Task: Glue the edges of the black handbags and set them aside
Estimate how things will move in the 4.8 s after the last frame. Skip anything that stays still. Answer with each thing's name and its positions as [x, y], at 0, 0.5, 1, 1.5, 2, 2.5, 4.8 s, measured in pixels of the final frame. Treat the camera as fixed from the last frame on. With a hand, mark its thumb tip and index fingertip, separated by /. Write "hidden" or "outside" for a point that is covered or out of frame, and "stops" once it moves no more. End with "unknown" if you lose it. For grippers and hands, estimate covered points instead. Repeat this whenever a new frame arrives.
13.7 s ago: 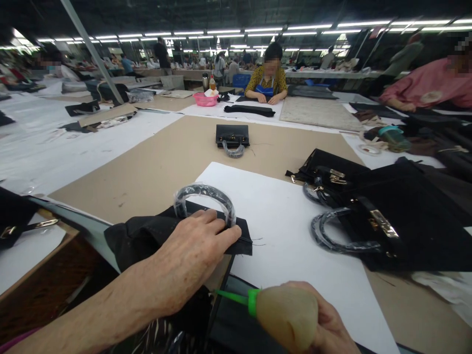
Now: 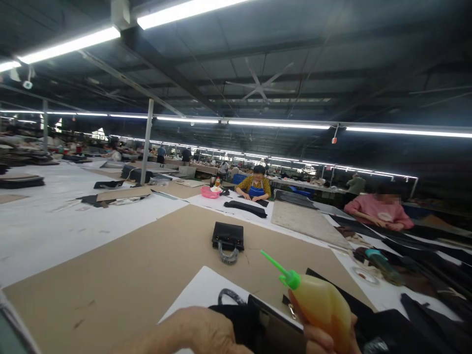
glue bottle with green nozzle: hidden [328, 313] [326, 311] [326, 312] [321, 308] [320, 309] outside
black handbag with wrapped handles: [251, 329] outside outside outside outside outside outside
left hand: outside outside outside outside outside [254, 342]/[244, 289] [233, 335]/[242, 342]

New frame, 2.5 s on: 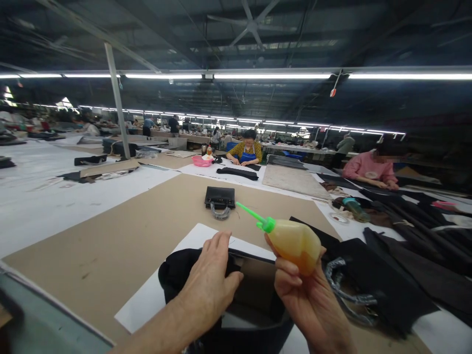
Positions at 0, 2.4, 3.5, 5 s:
glue bottle with green nozzle: [294, 244] [313, 300] [297, 303] [304, 313]
black handbag with wrapped handles: [232, 300] [185, 320] [185, 304] [182, 322]
left hand: [234, 273]/[228, 236] [220, 270]/[228, 274] stops
right hand: [316, 250]/[293, 230] [319, 304]/[314, 290] [311, 307]/[298, 289] [309, 327]/[312, 299]

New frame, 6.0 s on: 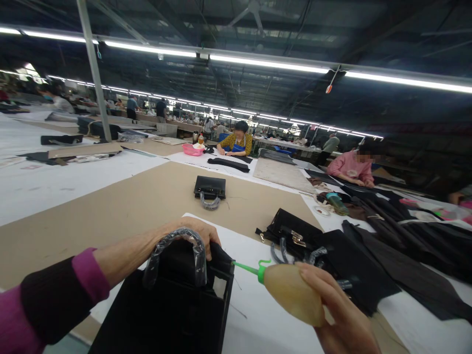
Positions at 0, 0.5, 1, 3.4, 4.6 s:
glue bottle with green nozzle: [292, 291] [290, 302] [287, 315] [294, 292] [289, 306]

